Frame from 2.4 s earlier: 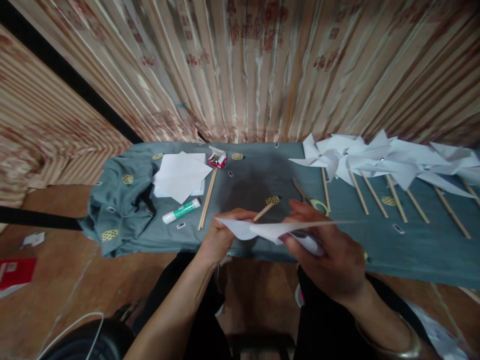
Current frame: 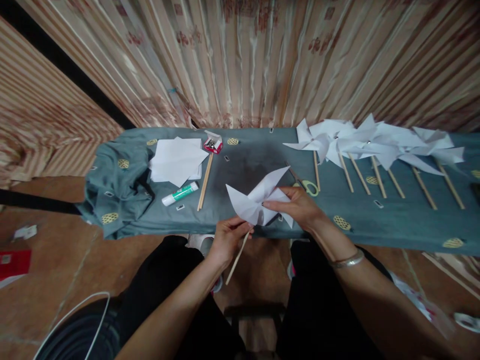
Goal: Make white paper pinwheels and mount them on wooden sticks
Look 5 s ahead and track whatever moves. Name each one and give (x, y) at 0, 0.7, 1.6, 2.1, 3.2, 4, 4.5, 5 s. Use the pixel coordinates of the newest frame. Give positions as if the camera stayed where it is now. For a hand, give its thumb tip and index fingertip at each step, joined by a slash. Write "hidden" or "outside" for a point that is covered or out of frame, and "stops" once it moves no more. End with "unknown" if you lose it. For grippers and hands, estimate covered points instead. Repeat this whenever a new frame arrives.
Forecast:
white paper pinwheel: (260, 203) (277, 208) (294, 221) (299, 226) (292, 225) (296, 229) stops
wooden stick: (241, 249) (234, 215) (260, 219) (274, 207) stops
left hand: (259, 224)/(254, 227) (256, 203)/(249, 199) (273, 214)/(272, 206) (275, 216)/(276, 207) (270, 216)/(270, 209) (270, 216)/(273, 211) (273, 217)/(275, 211) (274, 217)/(275, 210)
right hand: (261, 206)/(261, 201) (285, 211)/(281, 204) (305, 211)/(294, 197) (301, 218)/(294, 202) (300, 218)/(291, 208) (302, 222)/(291, 209) (304, 230)/(295, 212) (298, 227)/(291, 211)

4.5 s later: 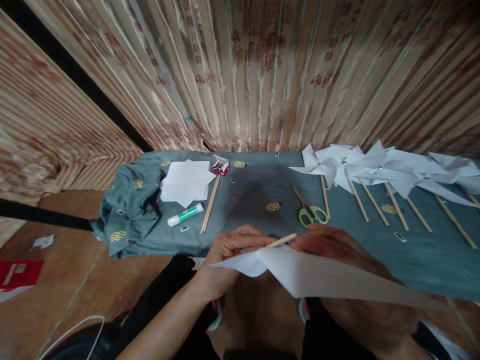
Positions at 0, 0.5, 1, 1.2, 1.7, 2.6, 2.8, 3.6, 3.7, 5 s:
white paper pinwheel: (299, 272) (298, 272) (298, 269) (299, 265) (299, 267) (303, 270) (302, 269) (281, 241) (283, 242) (257, 238)
wooden stick: (274, 244) (274, 244) (274, 242) (272, 239) (278, 241) (279, 242) (278, 242) (246, 279) (243, 285) (254, 294)
left hand: (275, 253)/(278, 244) (276, 254)/(278, 243) (274, 251)/(276, 244) (274, 248)/(275, 240) (277, 253)/(276, 243) (279, 255)/(278, 244) (276, 255)/(276, 244) (273, 255)/(271, 261) (276, 259)/(270, 265) (264, 261)/(259, 256)
right hand: (310, 269)/(299, 249) (303, 265)/(294, 248) (305, 264)/(295, 248) (312, 256)/(298, 241) (304, 260)/(296, 246) (302, 275)/(300, 246) (303, 269)/(296, 246) (286, 240)/(285, 233) (287, 242)/(285, 236) (260, 239)/(263, 234)

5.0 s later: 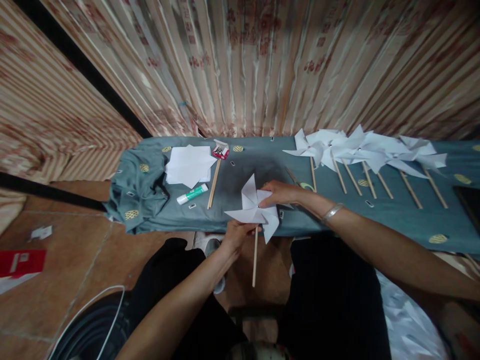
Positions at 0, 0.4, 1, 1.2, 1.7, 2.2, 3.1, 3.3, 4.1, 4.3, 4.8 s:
left hand: (263, 224)/(259, 222) (261, 229)/(258, 228) (257, 233)/(258, 231) (258, 233)/(262, 231) (259, 232)/(265, 231) (260, 228)/(264, 231) stops

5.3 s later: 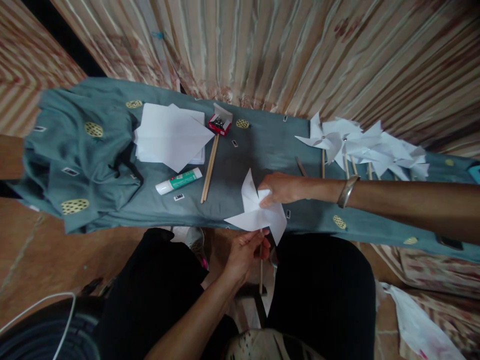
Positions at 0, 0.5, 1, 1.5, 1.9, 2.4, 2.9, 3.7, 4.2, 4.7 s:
left hand: (269, 231)/(270, 234) (272, 239)/(266, 235) (269, 246)/(259, 243) (269, 236)/(265, 237) (270, 235)/(268, 236) (271, 238)/(269, 236) (272, 238)/(273, 238) (272, 236)/(273, 239) stops
right hand: (262, 206)/(265, 204) (264, 202)/(268, 199) (290, 186)/(285, 181) (271, 198)/(264, 177) (266, 203)/(260, 188) (264, 204)/(259, 192) (265, 203)/(263, 191) (264, 202)/(261, 195) stops

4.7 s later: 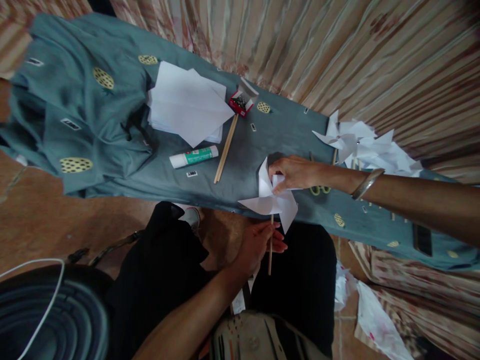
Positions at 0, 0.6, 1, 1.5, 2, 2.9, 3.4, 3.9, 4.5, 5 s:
white paper pinwheel: (271, 195) (278, 194) (286, 185) (343, 144) (358, 127) (340, 124) (351, 137) (347, 130) (342, 128) (356, 151)
wooden stick: (271, 236) (273, 236) (278, 225) (315, 189) (327, 171) (310, 176) (313, 179) (315, 168) (311, 177) (314, 188)
left hand: (281, 221)/(281, 226) (284, 236)/(276, 234) (289, 229)/(279, 224) (320, 194)/(316, 186) (330, 178)/(328, 172) (320, 171)/(316, 166) (321, 178)/(314, 172) (318, 175)/(315, 169) (319, 174)/(317, 169) (324, 188)/(319, 184)
right hand: (275, 192)/(271, 186) (279, 191)/(274, 177) (325, 168)/(319, 160) (371, 170)/(351, 163) (360, 173)/(352, 157) (368, 162)/(342, 167) (372, 163)/(370, 144) (351, 173)/(334, 176) (344, 173)/(329, 174) (381, 164)/(397, 135)

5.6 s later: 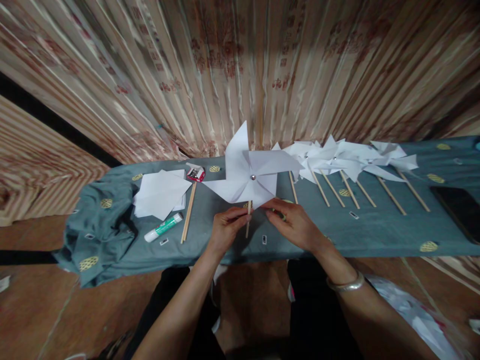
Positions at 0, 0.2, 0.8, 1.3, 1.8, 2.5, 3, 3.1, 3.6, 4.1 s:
white paper pinwheel: (252, 177) (246, 173) (281, 142) (302, 137) (292, 144) (296, 146) (305, 149) (305, 152) (302, 157) (299, 146)
wooden stick: (249, 211) (249, 209) (283, 181) (303, 173) (295, 177) (301, 178) (310, 180) (311, 184) (308, 187) (305, 178)
left hand: (253, 217)/(253, 212) (253, 215)/(252, 209) (258, 213)/(254, 202) (252, 216)/(248, 207) (256, 216)/(253, 207) (248, 219)/(247, 210) stops
right hand: (268, 214)/(253, 212) (250, 227)/(247, 227) (277, 200)/(282, 208) (297, 187)/(301, 197) (289, 191)/(293, 202) (293, 189)/(304, 202) (303, 192)/(312, 205) (304, 193)/(312, 205) (301, 194)/(310, 205) (299, 189)/(307, 202)

